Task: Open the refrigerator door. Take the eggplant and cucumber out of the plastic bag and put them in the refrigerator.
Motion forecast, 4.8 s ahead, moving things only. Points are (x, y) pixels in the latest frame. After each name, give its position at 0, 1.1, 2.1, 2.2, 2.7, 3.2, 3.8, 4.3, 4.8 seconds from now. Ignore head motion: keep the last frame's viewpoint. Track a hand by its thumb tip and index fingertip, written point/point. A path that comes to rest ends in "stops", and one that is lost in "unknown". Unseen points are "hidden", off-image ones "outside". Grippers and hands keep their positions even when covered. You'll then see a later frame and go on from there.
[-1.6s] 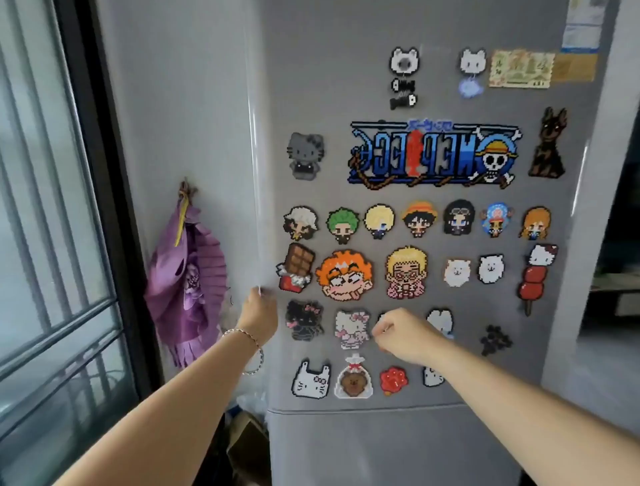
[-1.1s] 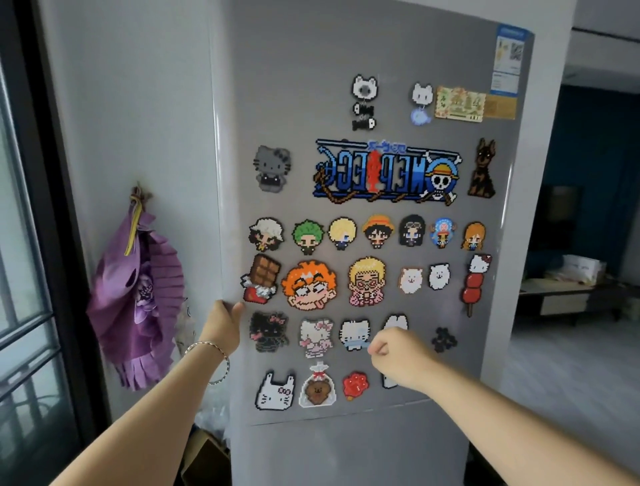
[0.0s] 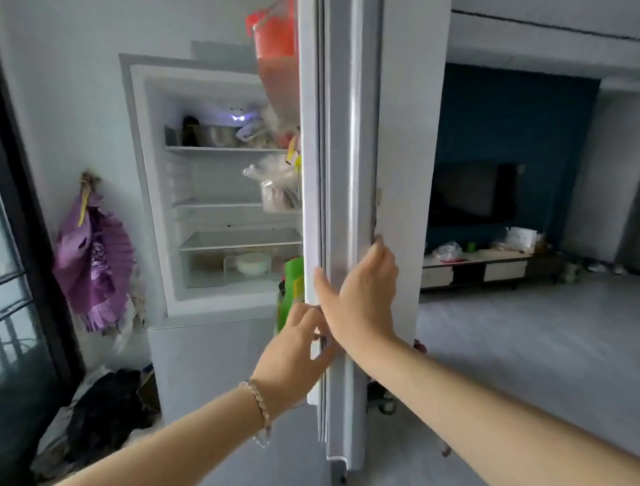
grey refrigerator door with magnets: (335, 220) (470, 202) hidden hidden hidden hidden hidden hidden hidden
left hand: (333, 343)/(329, 327) (414, 305)/(417, 306) unknown
right hand: (321, 261)/(376, 228) (498, 245)/(537, 221) unknown

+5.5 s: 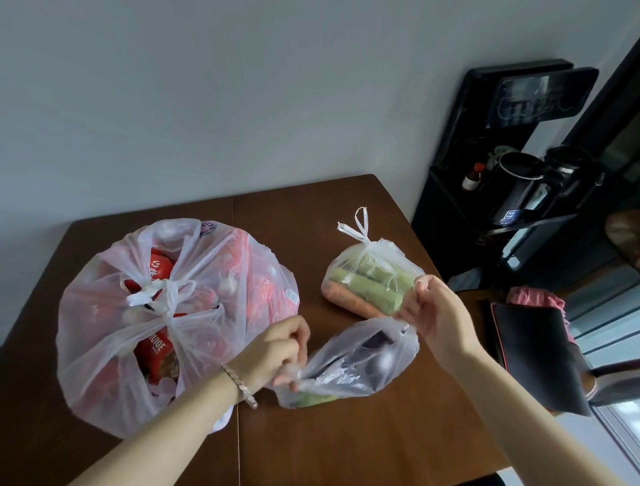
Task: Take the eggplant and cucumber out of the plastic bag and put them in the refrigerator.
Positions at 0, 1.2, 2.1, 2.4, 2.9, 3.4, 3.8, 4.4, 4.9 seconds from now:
thin clear plastic bag: (350, 366) (348, 357) (356, 355) (371, 371) (359, 370) (361, 383) (361, 383) (361, 383) hidden
round dark purple eggplant: (365, 358) (365, 358) (358, 360) (364, 367) (410, 330) (407, 344) (401, 300) outside hidden
small green cucumber: (313, 398) (313, 398) (313, 398) (313, 398) (324, 393) (334, 387) (317, 296) (527, 389) hidden
left hand: (292, 357)/(303, 350) (307, 379)/(304, 310) (290, 381)/(292, 312) (300, 383)/(300, 317) (339, 393)/(346, 383) (322, 381)/(326, 371) (322, 279)/(313, 271) (555, 394)/(549, 367) unknown
right hand: (413, 287)/(420, 298) (391, 331)/(363, 273) (359, 387)/(329, 335) (364, 391)/(346, 331) (412, 315)/(418, 306) (417, 325)/(403, 320) (429, 283)/(393, 281) outside unknown

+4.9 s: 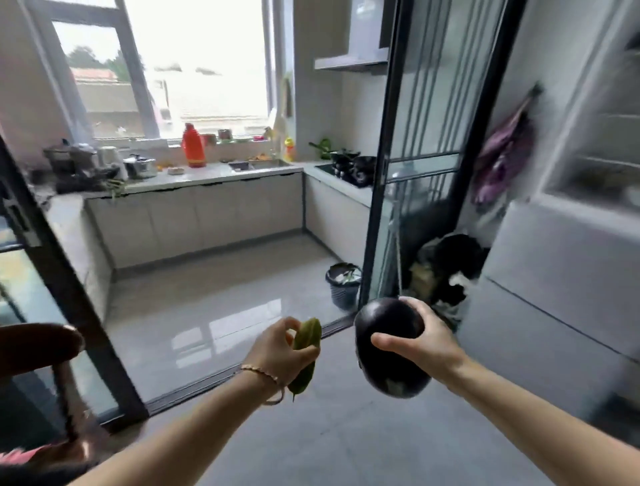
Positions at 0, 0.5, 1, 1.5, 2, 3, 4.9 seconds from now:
round dark purple eggplant: (393, 347) (570, 237) (635, 195) outside outside (626, 144) (580, 186)
small green cucumber: (304, 356) (488, 230) (555, 195) (624, 190) (621, 193) (572, 153) (613, 184)
left hand: (319, 344)/(309, 329) (501, 224)/(489, 219) (566, 185)/(557, 190) (634, 177)/(625, 187) (630, 180)/(623, 185) (587, 146)/(585, 143) (584, 188)/(597, 183)
right hand: (371, 344)/(388, 299) (556, 220)/(573, 210) (616, 179)/outside outside outside (612, 137)/(637, 124) (604, 171)/(611, 171)

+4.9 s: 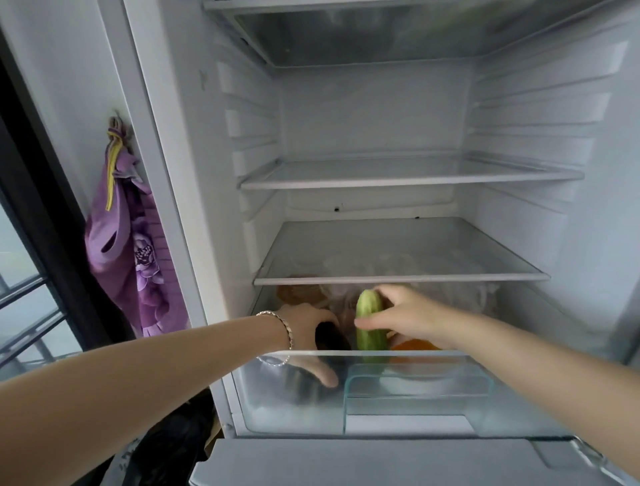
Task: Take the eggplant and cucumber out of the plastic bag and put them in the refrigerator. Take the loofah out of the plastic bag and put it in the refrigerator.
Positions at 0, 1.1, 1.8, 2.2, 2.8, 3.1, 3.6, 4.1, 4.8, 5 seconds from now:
round dark purple eggplant: (318, 356) (303, 343) (290, 313) (290, 313) (290, 313) (290, 313) hidden hidden hidden hidden
small green cucumber: (371, 331) (355, 368) hidden hidden (356, 315) (356, 315) hidden hidden hidden hidden
clear crisper drawer: (410, 391) (410, 391) (397, 373) (390, 318) (397, 317) (430, 328) hidden hidden hidden hidden
left hand: (337, 382)/(341, 331) (335, 339)/(323, 307) (361, 345)/(346, 309) (364, 295)/(345, 256) (324, 301)/(339, 256) (215, 452)/(211, 439) unknown
right hand: (351, 324)/(355, 308) (347, 356)/(330, 343) (416, 321)/(436, 282) (403, 275)/(436, 272) (410, 305)/(412, 294) (314, 389)/(312, 378) unknown

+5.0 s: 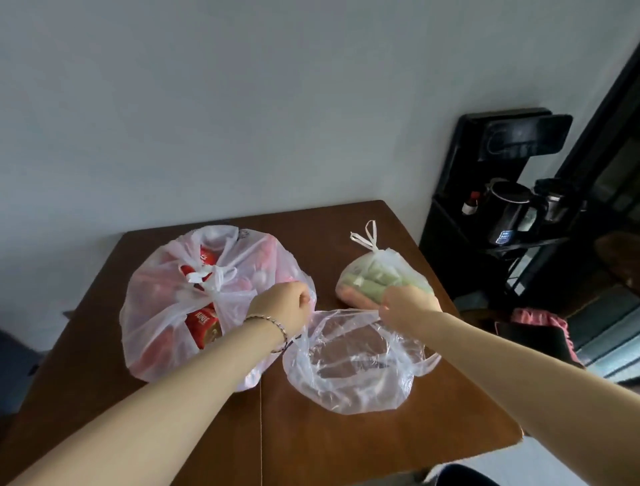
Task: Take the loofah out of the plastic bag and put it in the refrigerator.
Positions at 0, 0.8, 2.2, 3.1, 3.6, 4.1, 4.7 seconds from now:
clear plastic bag with long white handles: (382, 281) (384, 293) (395, 305) (397, 305) (400, 300) (398, 296) (402, 281)
left hand: (300, 294)/(302, 307) (348, 245)/(359, 241) (378, 264)/(394, 265) (375, 264)/(377, 268) (378, 276)/(383, 270) (382, 259)/(377, 243) (333, 241)/(343, 236)
right hand: (384, 301)/(387, 310) (376, 258)/(377, 250) (383, 278)/(386, 280) (398, 283)/(401, 289) (388, 256)/(399, 273) (394, 274)/(399, 280) (478, 249)/(475, 239)

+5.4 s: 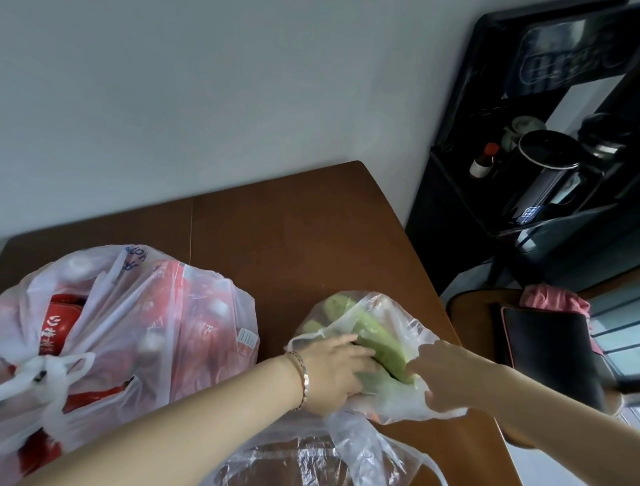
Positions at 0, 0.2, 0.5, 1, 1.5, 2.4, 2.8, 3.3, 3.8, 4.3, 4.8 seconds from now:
clear plastic bag with long white handles: (378, 356) (374, 355) (377, 357) (386, 360) (388, 347) (381, 357) (381, 357) (381, 357) (381, 357) hidden hidden
thick pale green loofah: (372, 336) (372, 336) (372, 336) (372, 336) (357, 322) (298, 246) (267, 290) (211, 328) hidden hidden hidden
slender pale green loofah: (335, 341) (335, 341) (335, 341) (335, 341) (335, 341) (335, 341) (328, 345) (371, 331) hidden hidden hidden
left hand: (347, 384)/(352, 383) (355, 391)/(361, 384) (321, 389)/(342, 375) (326, 360)/(302, 361) (316, 344)/(336, 270) (366, 328)/(345, 297) (315, 298)/(292, 288) (328, 276)/(297, 268) outside/(557, 419) unknown
right hand: (416, 381)/(393, 365) (401, 387)/(393, 383) (420, 386)/(437, 397) (450, 400)/(459, 397) (358, 351)/(359, 312) (345, 269)/(346, 250) (321, 353)/(330, 328) (355, 323)/(370, 294) outside unknown

